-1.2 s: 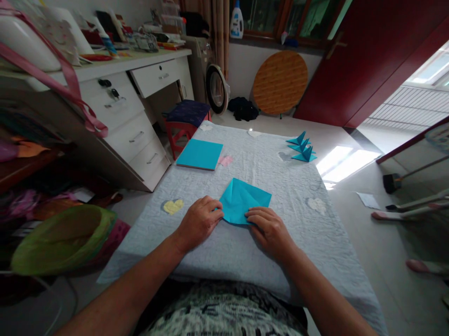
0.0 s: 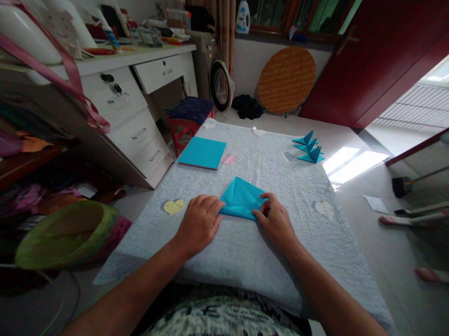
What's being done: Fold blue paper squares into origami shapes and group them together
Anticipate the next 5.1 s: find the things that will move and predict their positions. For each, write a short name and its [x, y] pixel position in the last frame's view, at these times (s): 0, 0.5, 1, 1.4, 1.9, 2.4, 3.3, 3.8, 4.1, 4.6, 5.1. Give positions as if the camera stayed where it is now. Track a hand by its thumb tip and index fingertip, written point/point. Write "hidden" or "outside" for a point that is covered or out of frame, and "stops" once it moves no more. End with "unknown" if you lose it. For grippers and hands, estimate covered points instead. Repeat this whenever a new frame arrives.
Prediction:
left hand: [221, 214]/[226, 206] [243, 248]/[246, 224] [241, 246]/[246, 224] [241, 246]/[246, 223] [241, 247]/[245, 222] [239, 247]/[245, 221] [238, 243]/[243, 220] [220, 211]/[217, 211] [219, 210]/[216, 211] [204, 209]/[209, 204] [220, 237]/[222, 215]
right hand: [256, 210]/[258, 200] [257, 210]/[260, 200] [257, 210]/[259, 201] [257, 210]/[260, 201] [257, 209]/[260, 200] [258, 209]/[260, 200] [246, 222]/[237, 221] [234, 233]/[231, 219] [229, 240]/[227, 218] stops

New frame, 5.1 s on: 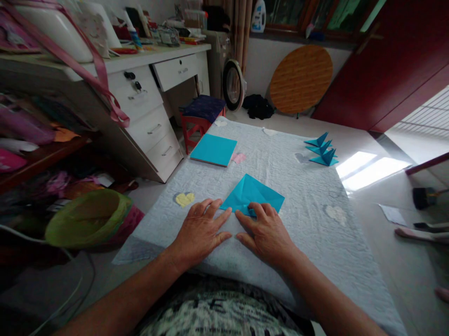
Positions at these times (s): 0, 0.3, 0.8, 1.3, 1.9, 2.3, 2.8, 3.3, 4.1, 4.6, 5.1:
left hand: [228, 232]/[230, 211] [222, 229]/[221, 212] [234, 230]/[236, 212] [225, 230]/[224, 213] [227, 223]/[231, 206] [244, 218]/[253, 220] [224, 203]/[237, 206] [228, 215]/[230, 218] [228, 215]/[229, 217] [227, 209]/[225, 212] [239, 227]/[249, 219]
right hand: [237, 234]/[235, 213] [236, 235]/[235, 214] [243, 237]/[242, 214] [270, 244]/[268, 220] [268, 218]/[270, 215] [263, 225]/[262, 223] [271, 223]/[262, 225] [261, 226]/[256, 229] [260, 219]/[258, 223] [260, 211]/[263, 217] [260, 209]/[264, 214]

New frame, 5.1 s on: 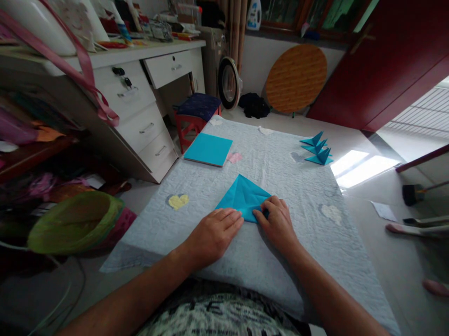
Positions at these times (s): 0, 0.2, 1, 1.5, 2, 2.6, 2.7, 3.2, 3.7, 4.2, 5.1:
left hand: [234, 230]/[245, 221] [241, 244]/[247, 226] [238, 247]/[246, 228] [216, 215]/[217, 217] [213, 213]/[214, 216] [212, 213]/[215, 215] [213, 214]/[219, 210] [224, 223]/[233, 220] [239, 244]/[242, 221] [240, 244]/[242, 222] [219, 239]/[219, 219]
right hand: [256, 210]/[260, 215] [257, 209]/[260, 215] [254, 210]/[259, 215] [255, 210]/[261, 217] [256, 210]/[260, 215] [256, 208]/[259, 215] [256, 209]/[260, 214] [257, 209]/[260, 214] [259, 207]/[261, 214] [259, 207]/[261, 212] [232, 237]/[229, 220]

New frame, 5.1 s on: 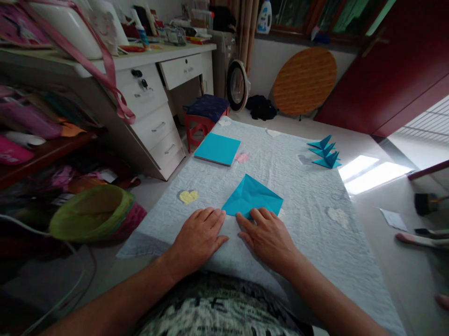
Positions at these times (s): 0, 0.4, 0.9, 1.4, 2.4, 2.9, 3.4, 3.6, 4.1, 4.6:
left hand: [226, 235]/[227, 216] [221, 228]/[222, 212] [221, 221]/[226, 213] [222, 213]/[222, 214] [221, 210]/[220, 213] [217, 205]/[223, 202] [226, 234]/[230, 213] [225, 237]/[228, 213] [215, 232]/[217, 207] [239, 243]/[240, 217]
right hand: [240, 234]/[236, 217] [232, 236]/[229, 214] [232, 236]/[229, 212] [239, 214]/[240, 207] [241, 210]/[243, 211] stops

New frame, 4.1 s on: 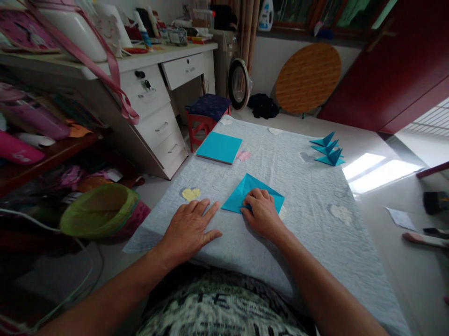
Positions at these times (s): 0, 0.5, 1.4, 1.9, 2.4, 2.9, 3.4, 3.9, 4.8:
left hand: [217, 229]/[218, 204] [241, 240]/[241, 214] [224, 224]/[218, 212] [246, 239]/[246, 214] [246, 242]/[247, 216] [243, 237]/[245, 217] [235, 235]/[237, 215] [228, 228]/[233, 214] [231, 200]/[240, 204]
right hand: [243, 208]/[244, 209] [243, 208]/[244, 208] [250, 205]/[252, 206] [254, 204]/[256, 204] [267, 199]/[269, 201] [242, 235]/[241, 215] [254, 248]/[255, 215] [283, 232]/[281, 221] [279, 218]/[272, 204]

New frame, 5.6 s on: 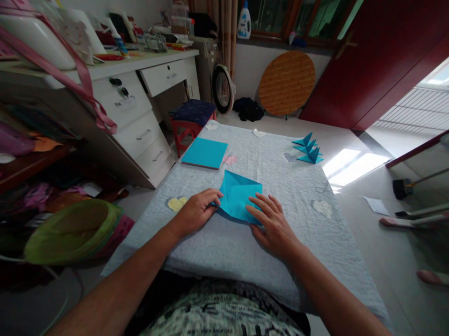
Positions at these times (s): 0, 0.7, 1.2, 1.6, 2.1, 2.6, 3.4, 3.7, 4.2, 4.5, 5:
left hand: [214, 207]/[219, 210] [215, 222]/[219, 225] [216, 217]/[223, 217] [217, 219]/[219, 220] [216, 212]/[217, 215] [223, 220]/[229, 209] [239, 237]/[246, 226] [240, 245]/[246, 224] stops
right hand: [254, 223]/[244, 210] [245, 232]/[239, 226] [247, 235]/[241, 234] [249, 220]/[252, 227] [253, 217]/[250, 204] [253, 216]/[251, 205] [255, 215]/[255, 203] [256, 214]/[255, 202] [256, 213]/[256, 202] [258, 213]/[258, 202] [257, 213]/[252, 204]

